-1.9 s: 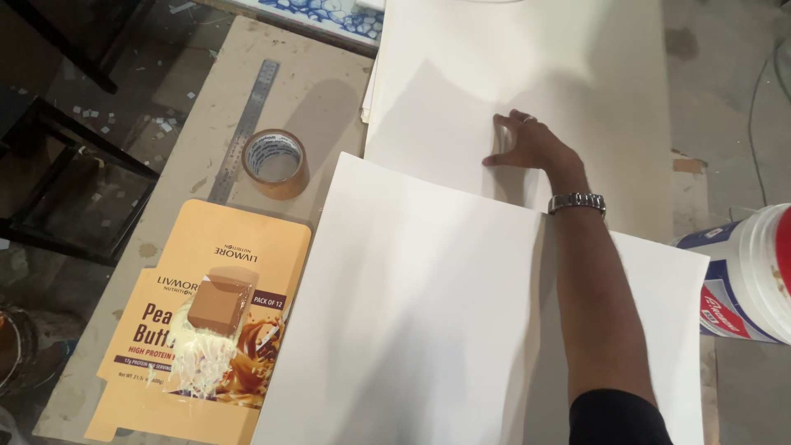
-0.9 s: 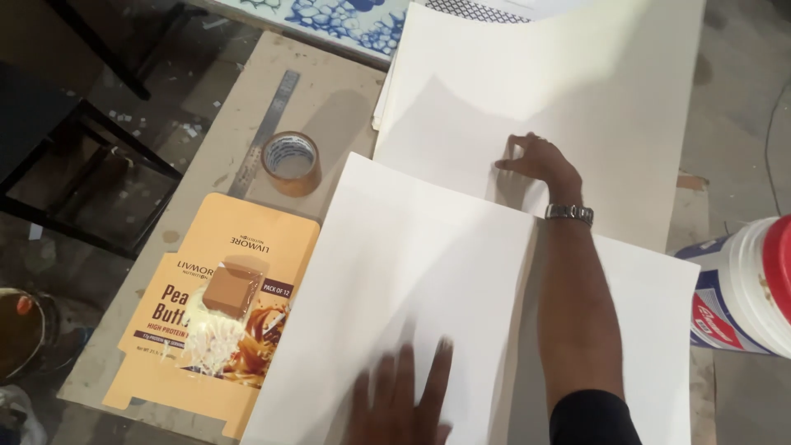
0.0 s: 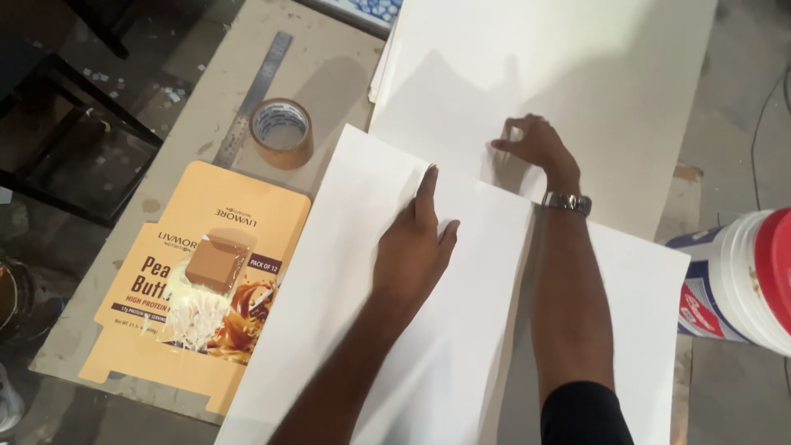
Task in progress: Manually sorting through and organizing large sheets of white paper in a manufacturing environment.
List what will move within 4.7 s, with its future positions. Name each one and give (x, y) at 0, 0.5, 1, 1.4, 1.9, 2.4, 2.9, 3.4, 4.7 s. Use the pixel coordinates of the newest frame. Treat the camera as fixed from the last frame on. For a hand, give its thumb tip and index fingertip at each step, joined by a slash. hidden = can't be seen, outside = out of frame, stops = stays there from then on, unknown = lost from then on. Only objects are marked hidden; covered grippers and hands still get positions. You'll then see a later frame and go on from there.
large white paper sheet: (538, 99) (518, 98) (503, 81) (452, 351) (466, 339) (470, 348) stops
white sheet printed with AMBER arch: hidden hidden hidden (469, 126) (469, 126) (469, 126) (469, 126) (469, 126) (440, 60)
left hand: (454, 227)/(425, 172) (455, 236)/(432, 176) (458, 242)/(436, 179) (450, 243)/(430, 173) (184, 358)/(170, 316) (200, 339)/(185, 308) (181, 357)/(178, 335) (319, 166)/(329, 138) (367, 119)/(365, 25)
right hand: (491, 146)/(505, 128) (490, 145)/(513, 118) (503, 117)/(515, 100) (468, 248)/(465, 232) (439, 279)/(459, 249) (436, 282)/(458, 251) (437, 273)/(458, 243) (435, 271)/(448, 241) (443, 274)/(433, 250)

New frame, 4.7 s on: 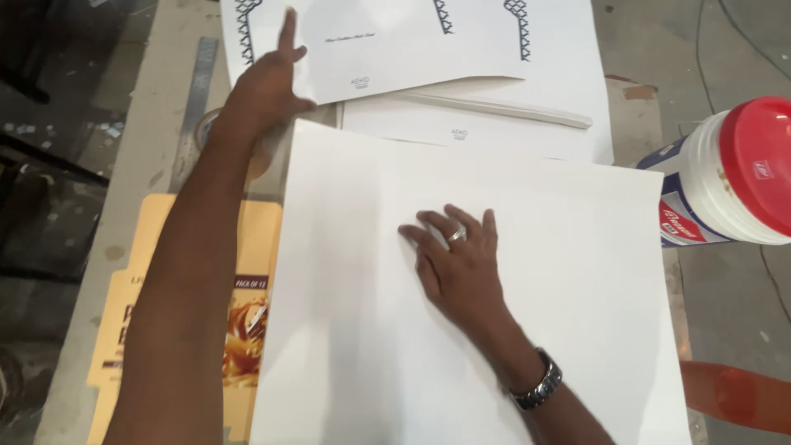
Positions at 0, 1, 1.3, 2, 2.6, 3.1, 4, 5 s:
white sheet printed with AMBER arch: (371, 31) (373, 36) (373, 36) (362, 17) (402, 42) (396, 42) (259, 58) (383, 24)
left hand: (313, 110)/(284, 9) (285, 140)/(301, 121) (281, 160)/(295, 144) (331, 83)/(335, 18) (327, 124)/(345, 53) (336, 120)/(337, 44) (353, 132)/(355, 76) (356, 129)/(332, 57)
right hand: (422, 253)/(407, 231) (418, 257)/(409, 230) (418, 254)/(410, 226) (421, 259)/(414, 230) (419, 262)/(413, 233) (419, 258)/(416, 225) (419, 251)/(430, 216) (439, 110)/(445, 74)

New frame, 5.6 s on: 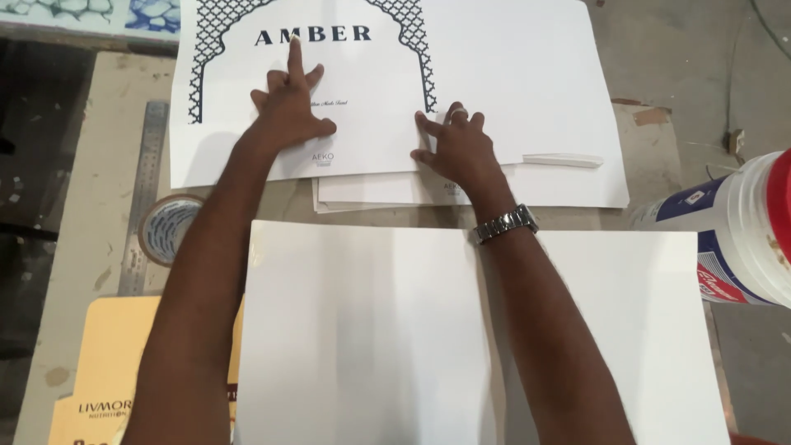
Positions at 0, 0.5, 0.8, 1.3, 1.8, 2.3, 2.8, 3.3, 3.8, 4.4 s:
white sheet printed with AMBER arch: (340, 68) (346, 75) (341, 77) (342, 72) (355, 72) (376, 375) stops
left hand: (329, 138)/(297, 54) (323, 124)/(275, 42) (164, 105)/(90, 32) (100, 274)/(63, 231) outside/(141, 402) outside/(174, 427) (257, 274)/(246, 230) (238, 272)/(252, 251) outside outside
right hand: (413, 160)/(416, 118) (413, 162)/(417, 120) (408, 163)/(414, 121) (417, 159)/(428, 121) (431, 146)/(434, 136) (337, 302)/(352, 246) (347, 309)/(363, 253) (346, 309)/(360, 258) (345, 299)/(358, 255) (357, 296)/(366, 261)

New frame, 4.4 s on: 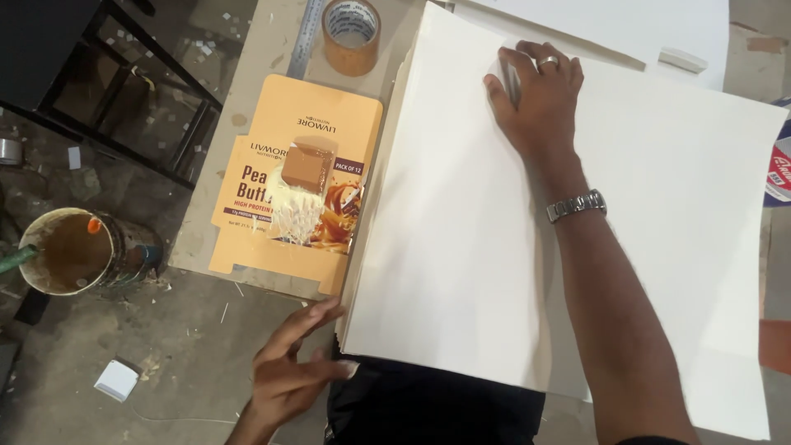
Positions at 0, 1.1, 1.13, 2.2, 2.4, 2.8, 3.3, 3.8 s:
left hand: (333, 347)/(350, 359) (351, 136)/(384, 108) (357, 103)/(395, 67) (377, 127)/(401, 137) (374, 222)/(387, 220) (340, 348)/(356, 351) (442, 338)/(469, 284) (453, 377)/(492, 289)
right hand: (490, 84)/(503, 57) (482, 86)/(488, 61) (481, 87)/(488, 61) (485, 86)/(496, 57) (488, 87)/(497, 59) (488, 92)/(492, 81) (474, 292)/(473, 228) (494, 382)/(499, 299)

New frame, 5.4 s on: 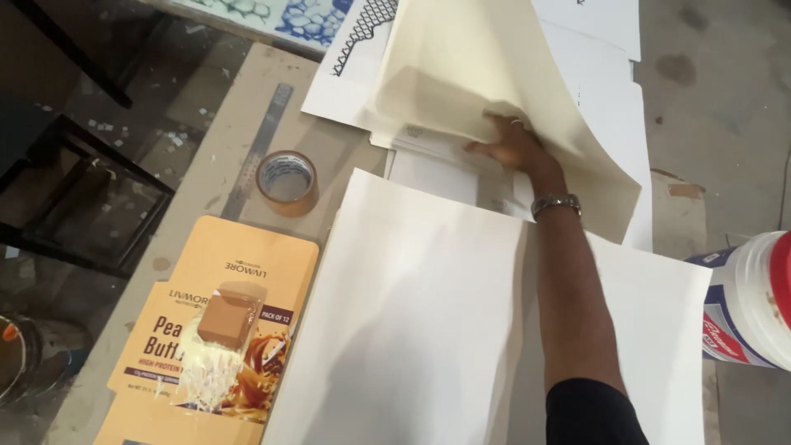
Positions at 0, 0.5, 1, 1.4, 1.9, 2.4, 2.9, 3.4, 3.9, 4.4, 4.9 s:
large white paper sheet: (494, 105) (501, 97) (477, 402) (506, 420) (490, 409) (484, 385) (476, 404) (485, 410) stops
right hand: (467, 152)/(489, 117) (479, 136)/(504, 109) (420, 287)/(425, 258) (407, 326)/(419, 292) (408, 332)/(431, 285) (447, 270)/(479, 227) (435, 282)/(470, 239) (435, 272)/(477, 227) stops

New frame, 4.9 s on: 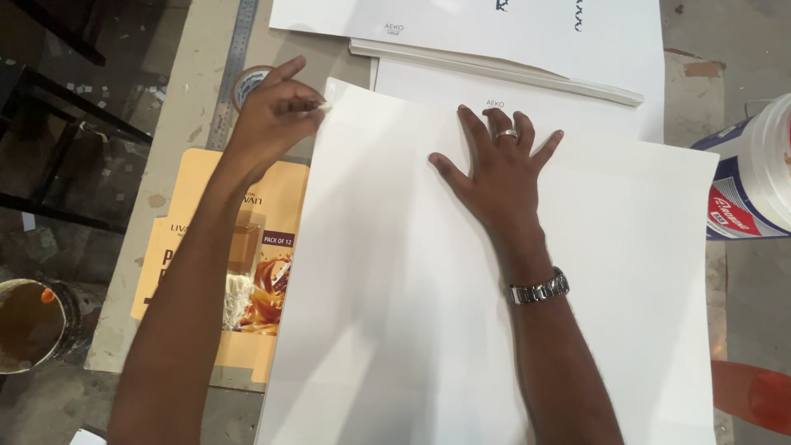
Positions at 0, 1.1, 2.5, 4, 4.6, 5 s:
left hand: (319, 120)/(319, 98) (321, 118)/(322, 78) (303, 192)/(318, 180) outside (261, 275)/(280, 231) (314, 99)/(336, 69)
right hand: (430, 160)/(465, 113) (431, 161)/(465, 114) (434, 160)/(469, 113) (448, 162)/(477, 116) (441, 156)/(474, 110) (439, 152)/(473, 106)

